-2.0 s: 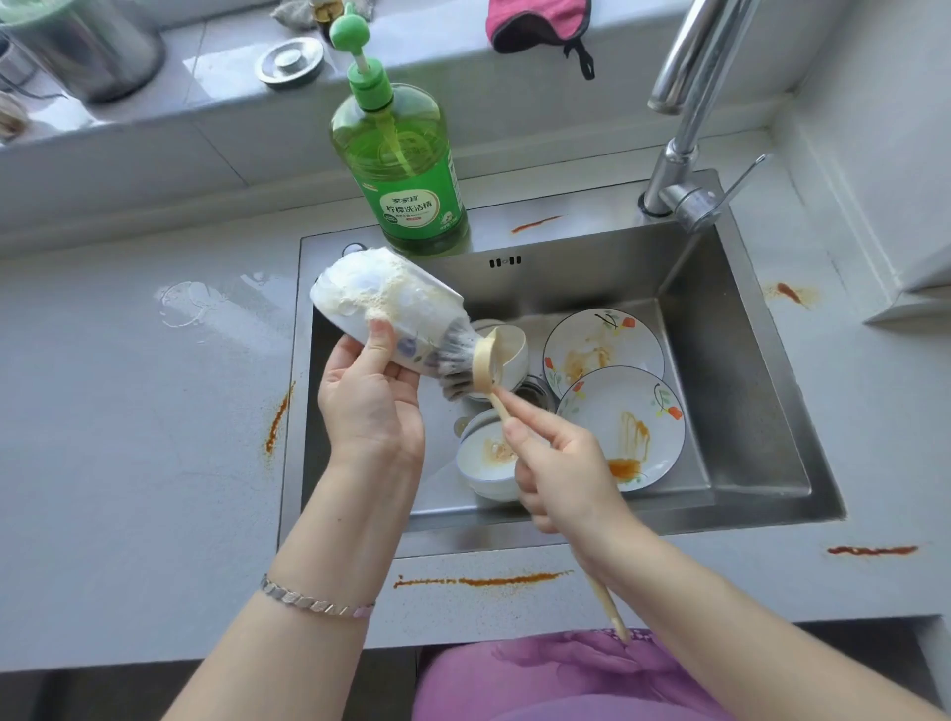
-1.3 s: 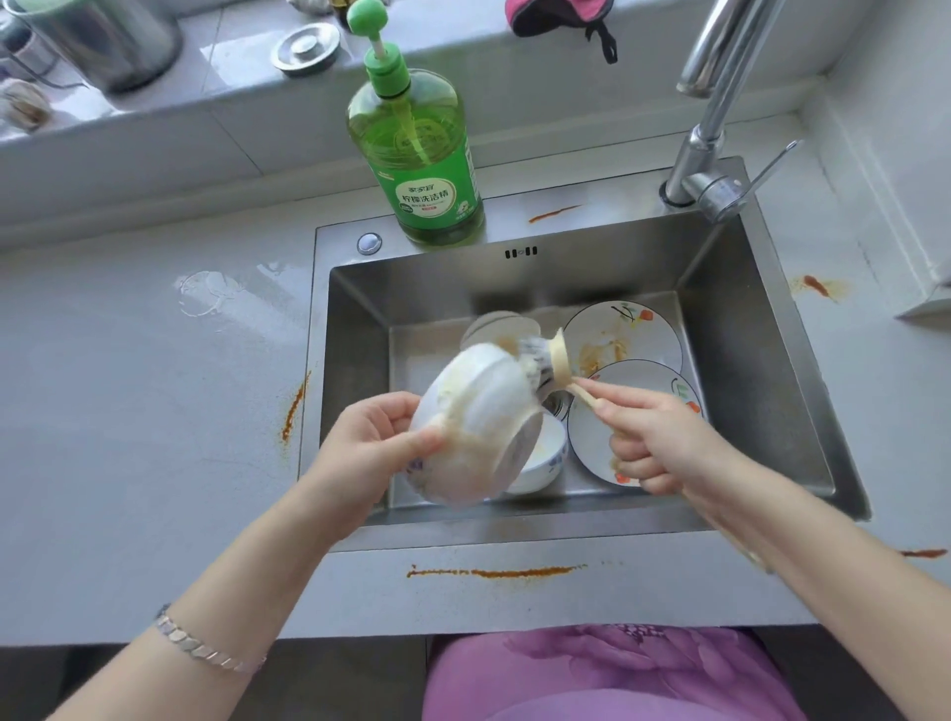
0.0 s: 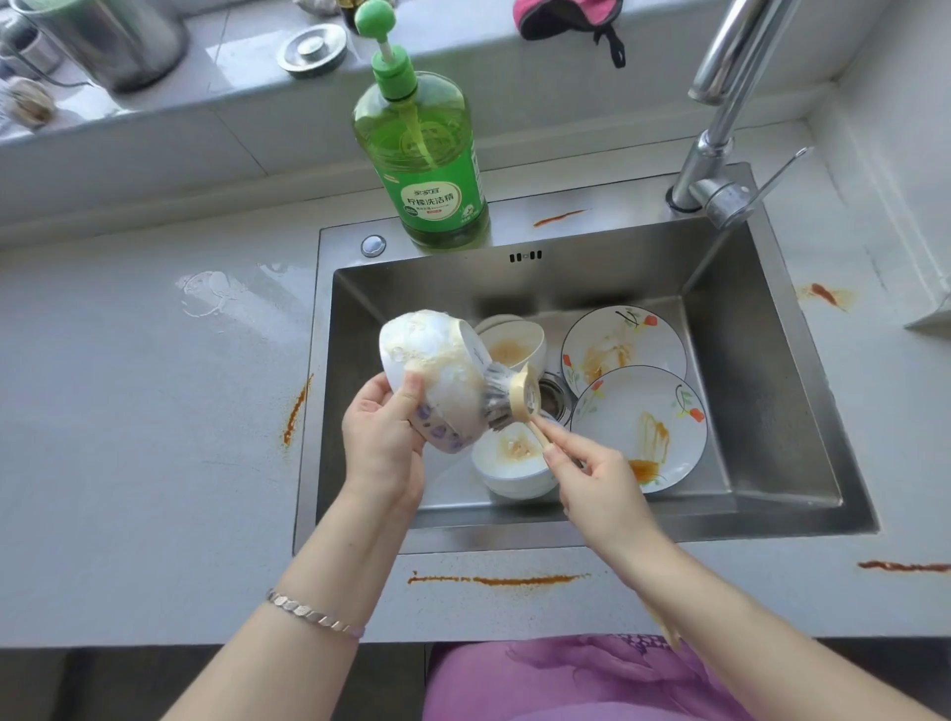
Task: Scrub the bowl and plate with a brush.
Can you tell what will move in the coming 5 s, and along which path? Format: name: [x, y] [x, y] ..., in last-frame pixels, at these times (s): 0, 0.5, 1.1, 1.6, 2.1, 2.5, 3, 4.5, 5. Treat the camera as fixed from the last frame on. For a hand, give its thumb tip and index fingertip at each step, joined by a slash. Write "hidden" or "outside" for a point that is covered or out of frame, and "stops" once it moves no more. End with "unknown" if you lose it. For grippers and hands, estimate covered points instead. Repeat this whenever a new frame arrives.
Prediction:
white bowl with blue pattern: [440, 376] [461, 411] [451, 405] [423, 409] [414, 396] [405, 409] stops
long-handled dish brush: [519, 395] [531, 399] [528, 384] [555, 415] [548, 407] [601, 401] [716, 380] [639, 332] [586, 418]
larger white floral plate: [640, 425] [640, 425] [640, 425] [640, 425] [640, 425] [640, 425] [639, 426] [555, 400] [544, 400]
left hand: [416, 368]/[422, 363] [436, 399]/[442, 389] [425, 397]/[428, 384] [429, 408]/[417, 429] [443, 426]/[441, 430] [475, 402]/[473, 385] [599, 387]/[599, 380] [460, 376]/[474, 353] [462, 370]/[463, 342]
right hand: [543, 442]/[522, 406] [565, 442]/[539, 409] [555, 419]/[535, 395] [577, 446]/[558, 425] [563, 443]/[551, 420] [621, 435]/[606, 410] [742, 415]/[719, 390] [685, 373]/[652, 340] [634, 440]/[591, 421]

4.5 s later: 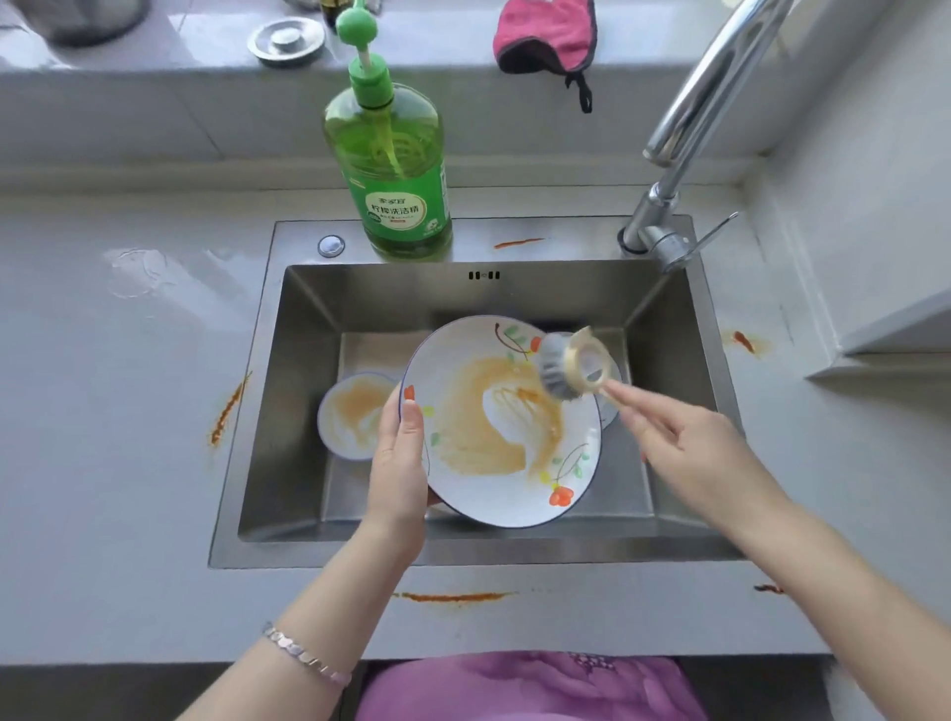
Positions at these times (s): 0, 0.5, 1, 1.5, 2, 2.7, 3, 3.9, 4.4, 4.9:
long-handled dish brush: [582, 363] [527, 440] [492, 401] [538, 389] [523, 435] [514, 364] [489, 381] [530, 424] [592, 352] [569, 358]
larger white floral plate: [499, 421] [489, 421] [496, 430] [489, 424] [465, 414] [490, 436] [502, 459] [441, 419] [493, 412] [526, 502]
left hand: [409, 390]/[425, 367] [411, 384]/[415, 356] [412, 379]/[419, 351] [397, 369]/[407, 343] [384, 367]/[393, 341] [412, 385]/[411, 350] [432, 404]/[429, 367] [389, 402]/[372, 344] [435, 429]/[397, 384] [451, 409]/[479, 397]
right hand: [620, 405]/[594, 371] [570, 464]/[532, 443] [540, 431]/[504, 410] [579, 426]/[545, 402] [566, 465]/[531, 443] [553, 399]/[522, 375] [524, 420]/[490, 393] [570, 453]/[536, 432] [560, 424]/[580, 377] [590, 423]/[578, 372]

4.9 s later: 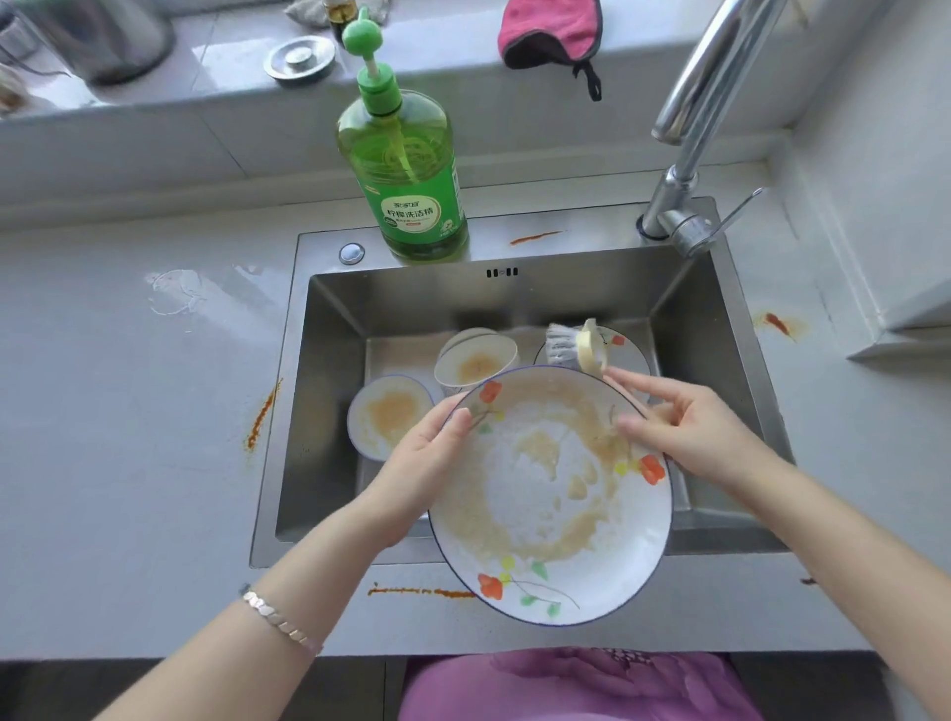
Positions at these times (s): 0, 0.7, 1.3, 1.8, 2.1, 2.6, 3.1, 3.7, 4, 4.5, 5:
long-handled dish brush: [588, 348] [479, 461] [551, 399] [508, 468] [492, 473] [463, 476] [544, 382] [615, 360] [651, 370] [667, 345] [575, 344]
larger white floral plate: [550, 494] [509, 436] [479, 424] [466, 408] [468, 402] [469, 413] [497, 451] [521, 445] [557, 425] [547, 391] [510, 430]
left hand: [471, 404]/[498, 391] [423, 377]/[438, 358] [394, 377]/[404, 355] [387, 365]/[396, 340] [390, 364]/[402, 341] [381, 380]/[393, 362] [421, 399]/[440, 384] [431, 401]/[443, 395] [562, 468]/[536, 410] [524, 437]/[539, 405] [513, 438]/[501, 364]
right hand: [613, 412]/[598, 362] [536, 492]/[488, 468] [606, 409]/[558, 384] [563, 486]/[517, 471] [538, 498]/[496, 482] [514, 494]/[472, 486] [596, 395]/[550, 367] [588, 436]/[589, 394] [621, 435]/[619, 391] [635, 350]/[626, 352] [607, 395]/[586, 344]

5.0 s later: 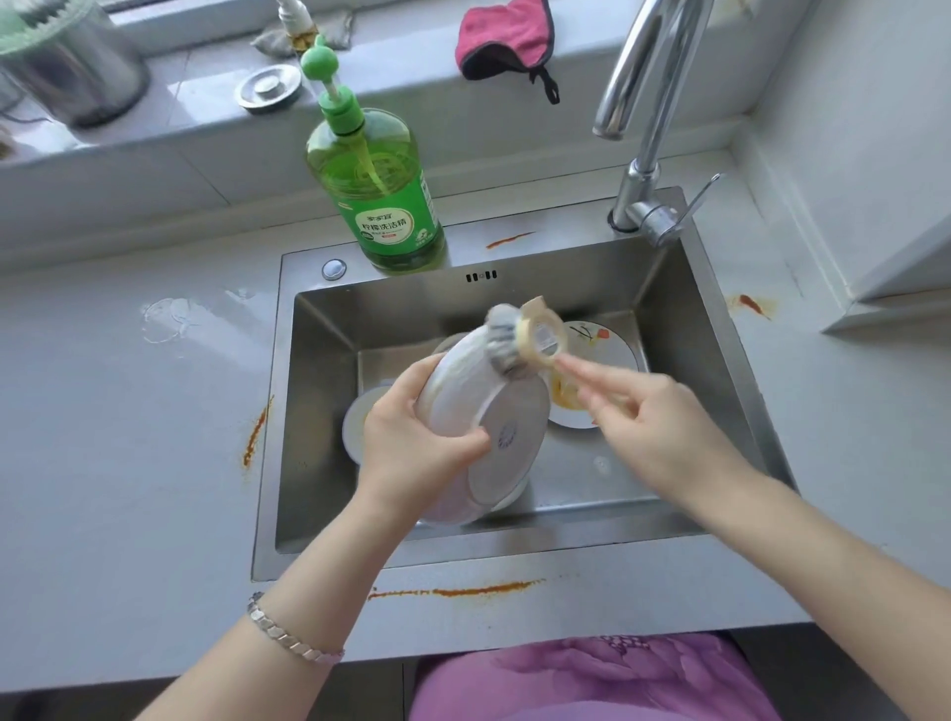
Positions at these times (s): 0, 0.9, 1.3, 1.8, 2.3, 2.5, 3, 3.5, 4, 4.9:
long-handled dish brush: [538, 336] [543, 329] [607, 338] [604, 312] [543, 341] [511, 346] [485, 337] [549, 336] [516, 380] [469, 395]
larger white floral plate: [483, 424] [465, 412] [496, 367] [509, 412] [464, 418] [455, 418] [449, 405] [446, 391] [405, 353] [391, 331]
left hand: [487, 432]/[471, 362] [468, 416]/[434, 360] [485, 406]/[425, 346] [491, 421]/[459, 354] [460, 431]/[438, 364] [459, 426]/[436, 360] [452, 412]/[424, 352] [451, 404]/[412, 335] [400, 346]/[333, 329] [386, 329]/[292, 332]
right hand: [573, 383]/[547, 335] [566, 377]/[546, 339] [567, 400]/[588, 349] [589, 380]/[599, 317] [576, 371]/[541, 346] [558, 384]/[523, 353] [537, 386]/[502, 352] [584, 366]/[554, 338] [544, 429]/[521, 393] [504, 459]/[473, 421]

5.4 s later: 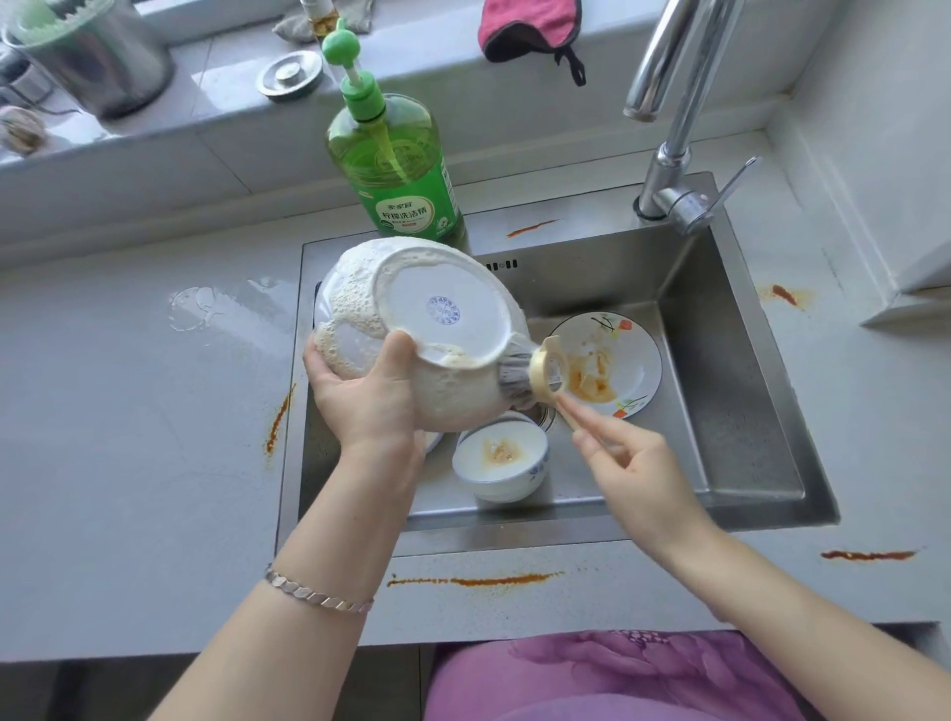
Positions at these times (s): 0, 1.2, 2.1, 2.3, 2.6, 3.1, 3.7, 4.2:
long-handled dish brush: [544, 370] [518, 360] [487, 360] [540, 342] [531, 339] [547, 391] [674, 378] [710, 366]
larger white floral plate: [423, 332] [466, 409] [482, 423] [474, 420] [474, 419] [454, 411] [519, 389] [632, 413]
left hand: [408, 335]/[326, 321] [450, 398]/[409, 347] [472, 412]/[443, 354] [471, 417]/[446, 354] [468, 416]/[444, 353] [442, 404]/[407, 355] [498, 429]/[487, 410] [596, 435]/[587, 425]
right hand: [573, 430]/[554, 390] [555, 412]/[518, 377] [529, 415]/[492, 387] [568, 384]/[536, 353] [563, 380]/[528, 347] [576, 432]/[552, 406] [665, 417]/[670, 388] [680, 394]/[672, 400]

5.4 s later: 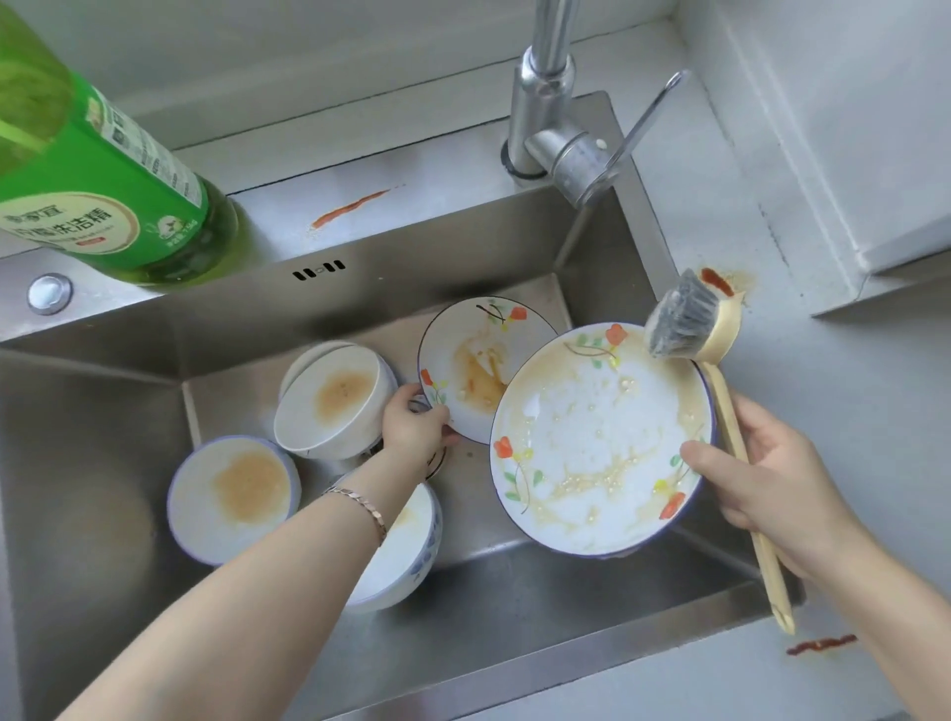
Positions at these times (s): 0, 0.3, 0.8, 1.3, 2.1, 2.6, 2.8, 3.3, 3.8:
long-handled dish brush: [712, 330] [789, 362] [615, 358] [570, 328] [437, 506] [372, 534] outside [370, 606] outside
larger white floral plate: [600, 439] [666, 509] [517, 471] [495, 381] [433, 598] stops
smaller white floral plate: [483, 364] [470, 384] [298, 452] [283, 441] [332, 596] outside [272, 709] outside outside
left hand: [441, 415]/[433, 388] [421, 424]/[409, 398] [267, 527]/[241, 479] [249, 512]/[229, 459] [150, 588]/[199, 525] [121, 643]/[110, 587] [82, 658]/[94, 579] [25, 663]/[24, 596] [32, 670]/[47, 610]
right hand: [676, 446]/[667, 389] [758, 497]/[746, 430] [599, 449]/[584, 428] [555, 396]/[555, 363] [543, 572]/[474, 510] [500, 578]/[395, 520] outside/[288, 710] [473, 639]/[387, 596] outside

